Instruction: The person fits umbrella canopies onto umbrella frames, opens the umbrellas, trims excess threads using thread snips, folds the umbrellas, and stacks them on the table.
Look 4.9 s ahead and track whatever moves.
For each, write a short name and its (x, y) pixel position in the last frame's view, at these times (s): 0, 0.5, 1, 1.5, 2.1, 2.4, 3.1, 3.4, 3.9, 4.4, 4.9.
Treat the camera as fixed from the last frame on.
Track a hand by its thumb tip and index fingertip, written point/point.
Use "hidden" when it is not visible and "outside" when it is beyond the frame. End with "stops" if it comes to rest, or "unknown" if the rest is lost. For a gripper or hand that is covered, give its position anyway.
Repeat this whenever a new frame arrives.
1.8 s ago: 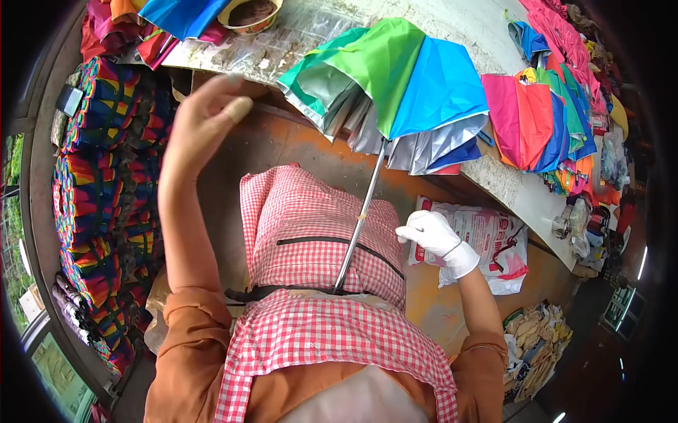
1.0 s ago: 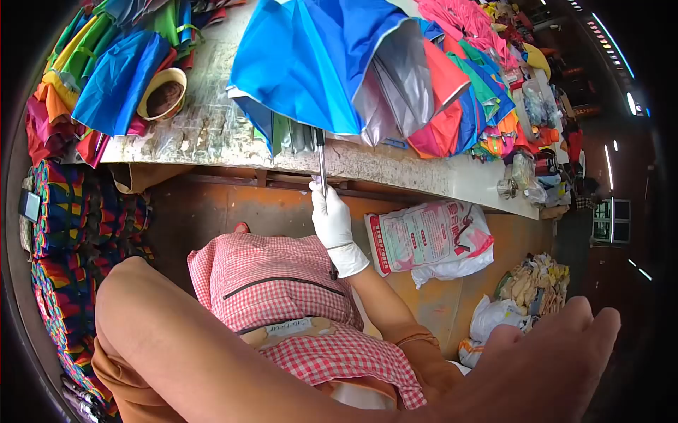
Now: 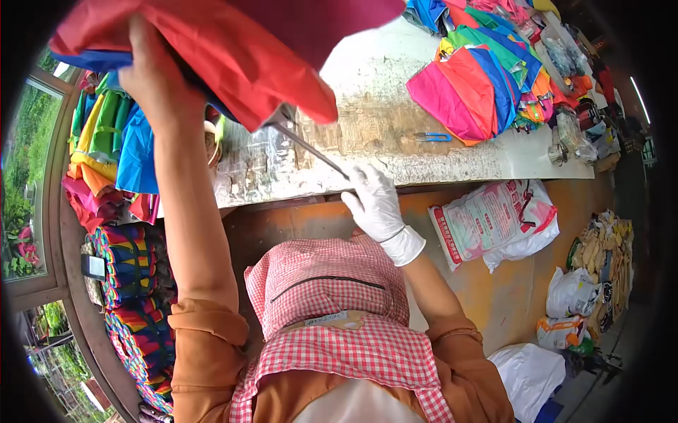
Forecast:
rainbow folding umbrella: (217, 53) (416, 179) (288, 169) (52, 117) (77, 124) stops
rainbow folding umbrella: (466, 93) (466, 93) (466, 93) (466, 93) (466, 93) (466, 93) outside outside outside hidden hidden
left hand: (152, 29)/(172, 21) (391, 207)/(388, 176) (325, 178)/(295, 166) (62, 97)/(47, 112) (118, 122)/(119, 118) (238, 136)/(234, 120) (400, 42)/(408, 61) outside (261, 14)/(284, 16) unknown
right hand: (353, 190)/(353, 171) (468, 147)/(465, 117) (334, 94)/(335, 85) (201, 112)/(198, 108) (228, 117)/(228, 108) (386, 47)/(385, 45) outside (446, 93)/(456, 83) (355, 184)/(336, 189) (344, 247)/(359, 186) (451, 293)/(486, 243)

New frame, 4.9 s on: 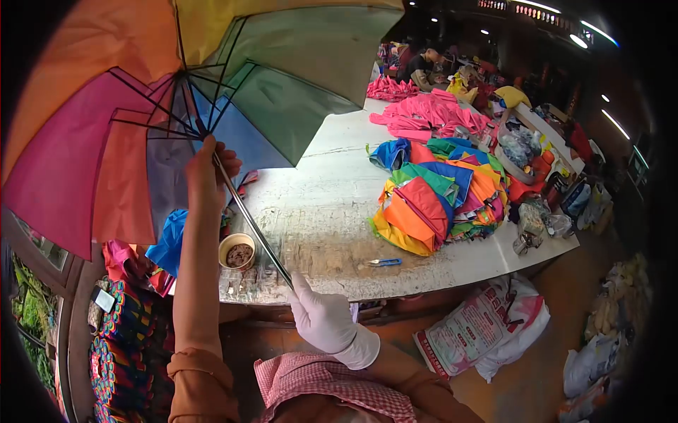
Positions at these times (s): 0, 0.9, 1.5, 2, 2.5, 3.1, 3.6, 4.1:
rainbow folding umbrella: (191, 95) (304, 294) (299, 292) (302, 290) (314, 278) (312, 285) (313, 265) (310, 274)
left hand: (205, 134)/(216, 143) (316, 326)/(324, 327) (338, 325)/(331, 323) (335, 333)/(335, 328) (343, 327)/(342, 325) (300, 333)/(317, 335) (327, 311)/(332, 309) (293, 323)/(292, 322)
right hand: (293, 302)/(295, 270) (361, 340)/(355, 336) (341, 319)/(334, 313) (339, 324)/(333, 316) (343, 318)/(342, 317) (405, 349)/(408, 355) (386, 349)/(383, 344) (351, 342)/(338, 344)

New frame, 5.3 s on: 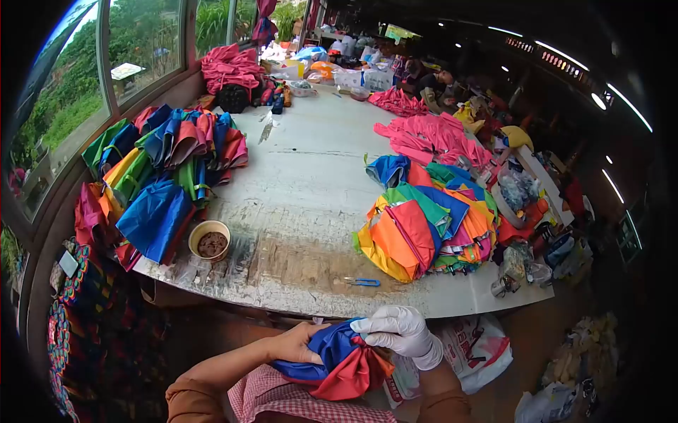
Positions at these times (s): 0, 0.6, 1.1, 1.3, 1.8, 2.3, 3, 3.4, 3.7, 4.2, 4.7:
rainbow folding umbrella: (337, 360) (150, 183) (133, 145) (126, 140) stops
rainbow folding umbrella: (400, 235) (400, 235) (400, 235) (400, 235) (404, 236) (391, 215) (239, 144) (208, 147) (170, 140) (79, 91) (176, 113)
left hand: (327, 363)/(340, 325) (156, 189)/(146, 168) (152, 160)/(147, 154) (141, 147)/(139, 143) (213, 240)/(212, 236) (266, 225)/(267, 222) (239, 194)/(254, 190) (219, 218)/(232, 220) (172, 182)/(189, 179) (45, 129)/(57, 120) (189, 195)/(210, 202)
right hand: (364, 332)/(358, 318) (243, 212)/(243, 210) (209, 247)/(211, 242) (209, 240)/(213, 239) (372, 213)/(373, 213) (397, 184)/(402, 186) (292, 308)/(298, 283) (259, 342)/(262, 319) (257, 356)/(253, 332) (227, 387)/(206, 357) (269, 359)/(254, 337)

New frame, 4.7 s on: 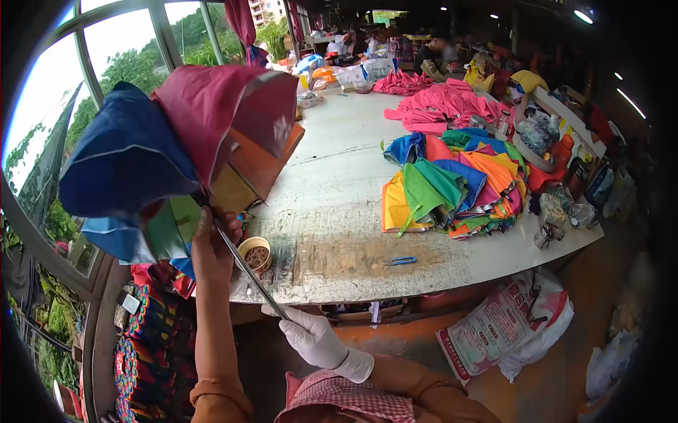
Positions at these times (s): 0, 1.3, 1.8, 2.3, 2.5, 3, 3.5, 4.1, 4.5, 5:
rainbow folding umbrella: (185, 159) hidden (319, 271) (322, 273) (323, 276) stops

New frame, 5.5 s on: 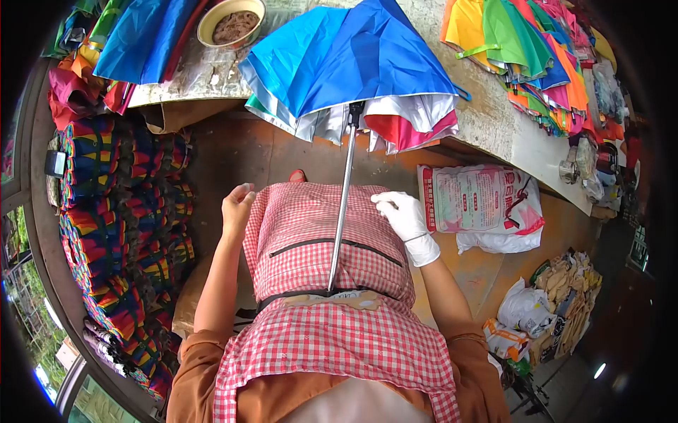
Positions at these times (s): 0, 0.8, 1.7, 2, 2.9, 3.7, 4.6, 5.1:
rainbow folding umbrella: (352, 72) (323, 16) (311, 6) hidden (307, 1) hidden hidden hidden
left hand: (257, 191)/(255, 184) (352, 192)/(355, 168) outside unknown
right hand: (381, 197)/(378, 202) (399, 205)/(398, 195) (340, 177)/(324, 167) (445, 93)/(456, 69) outside outside (518, 75)/(521, 74) unknown

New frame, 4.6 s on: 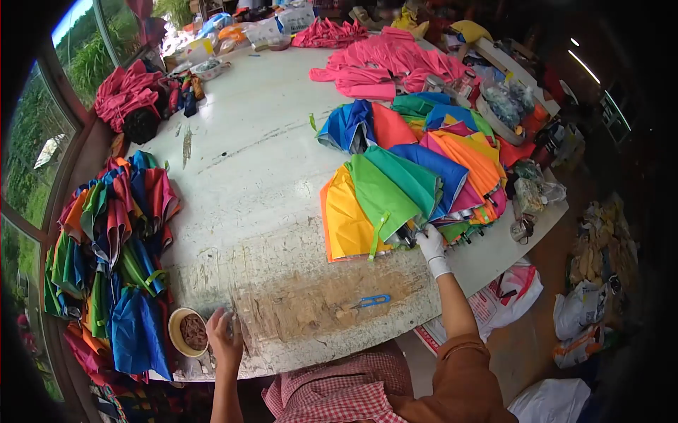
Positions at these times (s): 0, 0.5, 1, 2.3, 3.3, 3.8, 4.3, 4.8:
rainbow folding umbrella: (383, 199) (380, 164) (101, 282) (118, 417) (302, 364) (299, 355) (156, 347) (393, 415)
blue thread snips: (372, 301) (372, 301) (372, 301) (372, 301) (406, 316) (399, 310) stops
left hand: (235, 322)/(231, 314) (301, 269)/(328, 255) (183, 384)/(195, 362) outside outside outside outside outside
right hand: (419, 231)/(422, 224) (374, 274)/(377, 247) outside outside (401, 316)/(397, 311) outside/(350, 417) (382, 401)/(378, 388) outside

